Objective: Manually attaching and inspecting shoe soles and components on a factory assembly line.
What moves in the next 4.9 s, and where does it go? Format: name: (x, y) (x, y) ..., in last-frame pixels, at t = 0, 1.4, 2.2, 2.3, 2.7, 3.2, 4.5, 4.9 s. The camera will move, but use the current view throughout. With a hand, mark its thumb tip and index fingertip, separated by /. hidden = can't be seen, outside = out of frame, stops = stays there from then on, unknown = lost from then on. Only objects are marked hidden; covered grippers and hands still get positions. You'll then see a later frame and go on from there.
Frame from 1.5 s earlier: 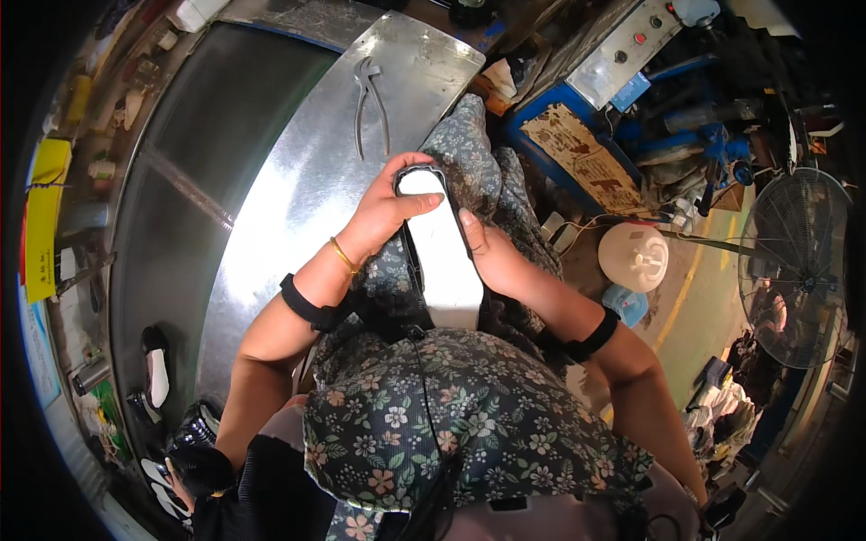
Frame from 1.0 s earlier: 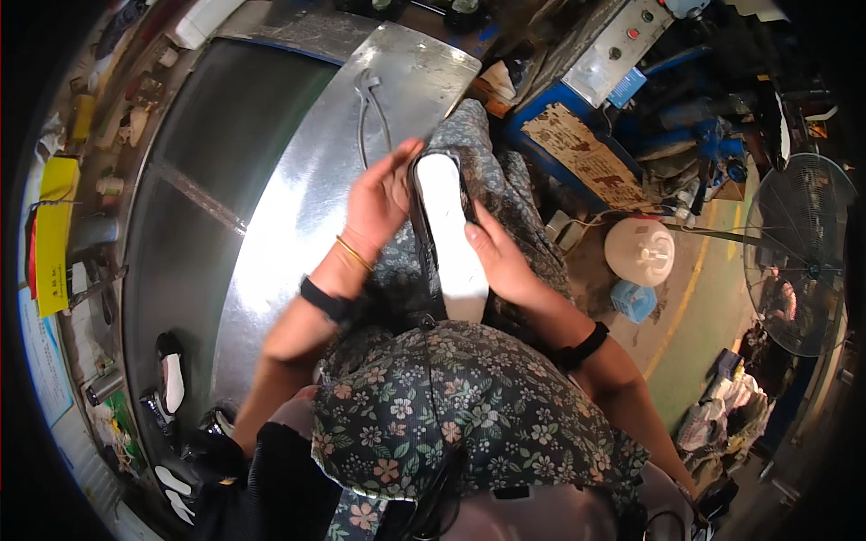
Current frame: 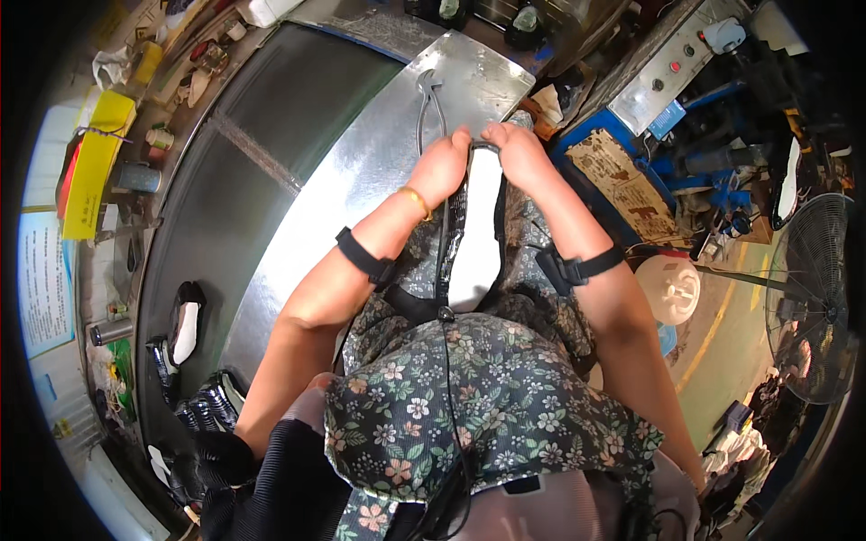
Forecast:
black glossy shoe on a last with white insole: (478, 226) (358, 197) (379, 173) (381, 173) (489, 134) (807, 183) hidden hidden
black glossy shoe on a last with white insole: (786, 183) (728, 136) (496, 77) (495, 56) (476, 9) stops
black glossy shoe on a last with white insole: (185, 323) (185, 323) (185, 323) (185, 323) (185, 323) (185, 323) (185, 323) (194, 272)
left hand: (464, 128)/(464, 152) (512, 215)/(515, 198) (396, 190)/(356, 152) (396, 186)/(357, 151) (461, 172)/(441, 128) (431, 222)/(434, 197) (237, 295)/(220, 288) (196, 294)/(178, 287)
right hand: (489, 127)/(486, 137) (712, 189)/(742, 169) (536, 84)/(541, 70) (515, 71)/(526, 58) (517, 187)/(514, 129) (782, 189)/(803, 172) unknown

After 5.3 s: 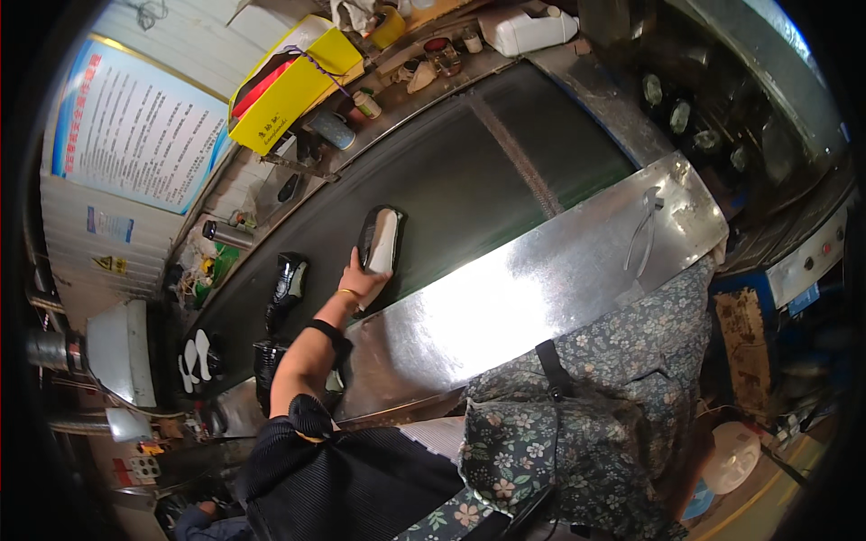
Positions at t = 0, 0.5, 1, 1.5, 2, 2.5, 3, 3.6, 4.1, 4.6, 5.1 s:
black glossy shoe on a last with white insole: (380, 246) (586, 295) (699, 423) (682, 369) (686, 370) (688, 349) (692, 355) (662, 409) (673, 419) (664, 428) (664, 413)
left hand: (374, 269)/(347, 252) (540, 310)/(525, 252) (705, 308)/(699, 335) (665, 313)/(673, 282) (667, 324)/(675, 298) (654, 281)/(640, 294) (660, 308)/(647, 280) (683, 258)/(706, 269) (673, 358)/(692, 334) (625, 416)/(645, 380) (644, 401)/(654, 386)
right hand: (700, 426)/(701, 419) (669, 242)/(674, 210) (668, 375)/(687, 344) (669, 349)/(665, 344) (657, 342)/(663, 349) (657, 344)/(681, 320) (660, 346)/(686, 317) (644, 355)/(635, 338) (595, 410)/(622, 369) (654, 406)/(662, 390) (665, 394)/(672, 377)

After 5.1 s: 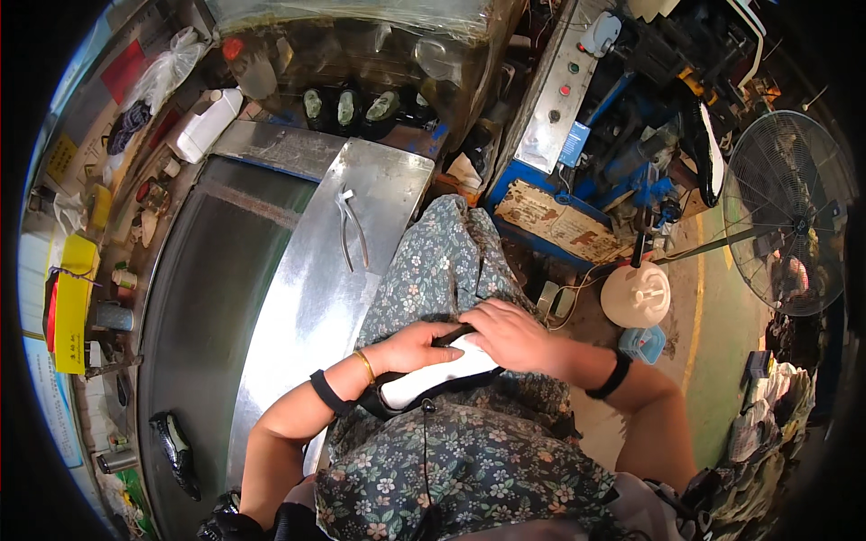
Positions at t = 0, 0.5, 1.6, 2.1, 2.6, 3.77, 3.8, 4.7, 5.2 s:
black glossy shoe on a last with white insole: (440, 369) (460, 364) (454, 365) (454, 375) (460, 366) (463, 365) (462, 366) (448, 359) (435, 356)
metal lasting pliers: (350, 226) (350, 226) (341, 251) (512, 296) (536, 350) (524, 376) (520, 378) (464, 354) (340, 274)
left hand: (461, 358)/(466, 337) (473, 358)/(476, 332) (460, 353)/(463, 326) (465, 357)/(468, 331) (473, 353)/(473, 325) (490, 352)/(485, 347) (491, 352)/(482, 347) (409, 388)/(405, 354) (404, 409)/(397, 356)
right hand: (473, 337)/(465, 320) (366, 262)/(385, 248) (397, 285)/(398, 290) (511, 353)/(493, 349) (556, 389)/(536, 372) (551, 399)/(562, 380) (549, 402)/(562, 387) (489, 369)/(506, 368) (359, 278)/(367, 266)

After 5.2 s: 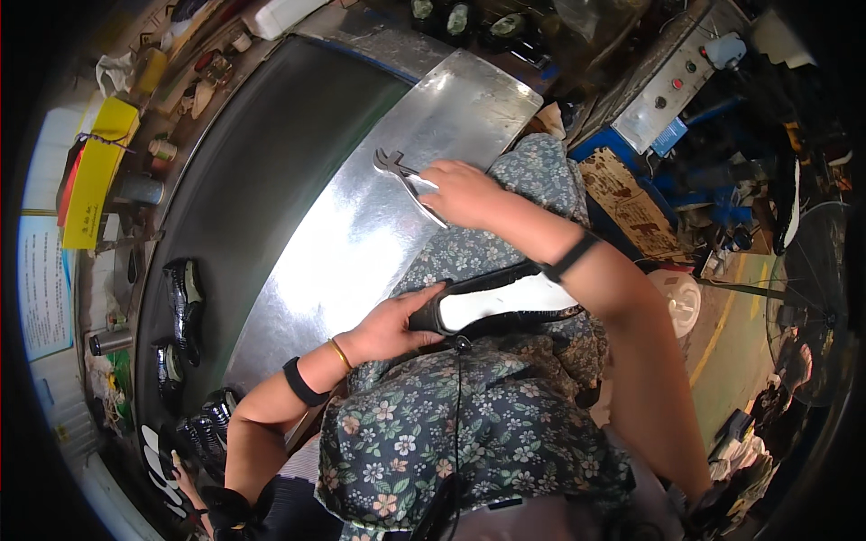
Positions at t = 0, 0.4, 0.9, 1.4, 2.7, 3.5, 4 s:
black glossy shoe on a last with white insole: (788, 203) (788, 203) (788, 203) (788, 203) (530, 305) (497, 45) (487, 32)
black glossy shoe on a last with white insole: (501, 300) (520, 238) (496, 274) (488, 247) (335, 255) (341, 208) (647, 152)
left hand: (438, 344)/(447, 286) (459, 189)/(470, 166) (488, 166)/(483, 172) (453, 251)/(442, 232) (530, 255)/(517, 239) (343, 233)/(314, 206) (518, 212)/(529, 168)
right hand: (429, 193)/(439, 182) (558, 226)/(549, 235) (503, 166)/(509, 168) (542, 139)/(512, 136) (561, 308)/(535, 248) (478, 67)/(513, 48) (635, 221)/(651, 158)

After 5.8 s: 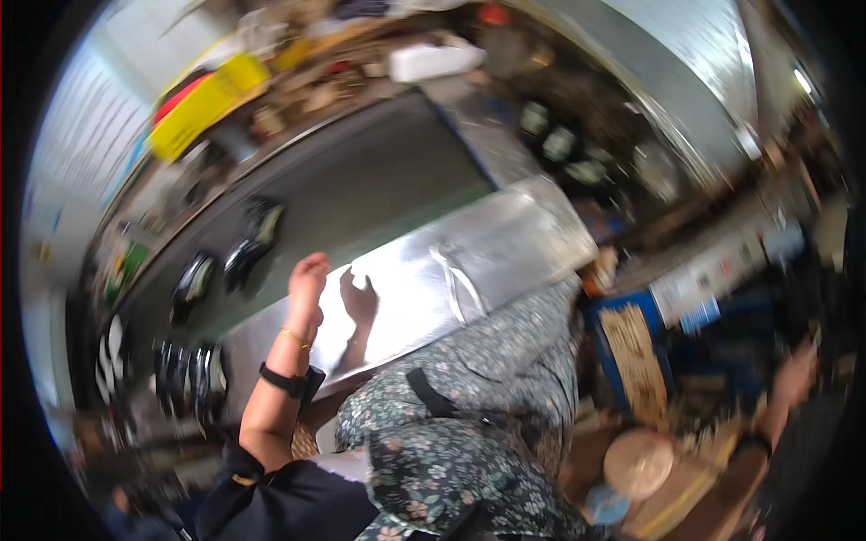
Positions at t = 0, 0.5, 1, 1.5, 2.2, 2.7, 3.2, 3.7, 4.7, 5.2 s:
black glossy shoe on a last with white insole: (253, 241) (253, 241) (253, 241) (278, 218) (511, 392) (520, 393) (524, 382) (525, 391) (525, 390) (512, 354)
left hand: (333, 257)/(335, 249) (593, 236)/(602, 219) (485, 224)/(492, 211) (280, 259)/(266, 258) (555, 313)/(569, 344) (547, 319)/(549, 330) (548, 342)/(557, 311) (538, 359)/(554, 330) (527, 285)/(544, 292) (497, 322)/(492, 288)
right hand: (792, 350)/(809, 337) (471, 331)/(477, 297) (396, 338)/(409, 303) (552, 379)/(553, 370) (521, 376)/(564, 345) (540, 361)/(557, 335) (556, 367)/(544, 353) (548, 373)/(524, 369) (532, 348)/(541, 333) (516, 333)/(546, 321)

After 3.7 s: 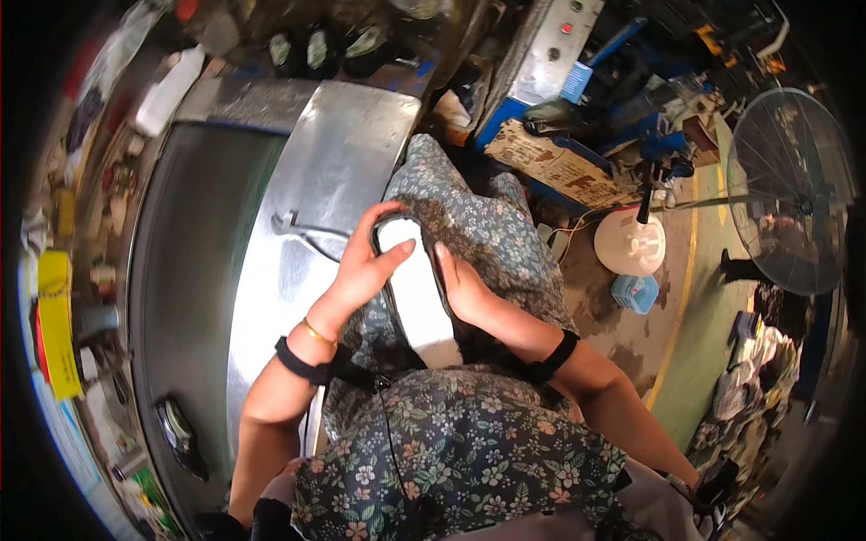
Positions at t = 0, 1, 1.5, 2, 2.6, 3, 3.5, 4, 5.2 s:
black glossy shoe on a last with white insole: (558, 119) hidden hidden hidden hidden hidden hidden hidden (435, 187)
black glossy shoe on a last with white insole: (418, 291) (440, 299) (370, 274) (419, 269) (738, 142) (729, 95) (728, 92) (721, 59) hidden
left hand: (413, 245)/(403, 207) (340, 198)/(366, 186) (353, 252)/(324, 229) (300, 185)/(336, 181) (359, 259)/(362, 246) (359, 255)/(361, 248) (358, 245)/(355, 252) (362, 244)/(363, 255) (398, 263)/(397, 232)
right hand: (439, 246)/(424, 260) (403, 240)/(407, 218) (375, 243)/(394, 205) (355, 278)/(375, 198) (710, 156)/(738, 128) (708, 98)/(717, 74) (681, 94)/(698, 69) (684, 58)/(696, 41) (431, 208)/(447, 207)

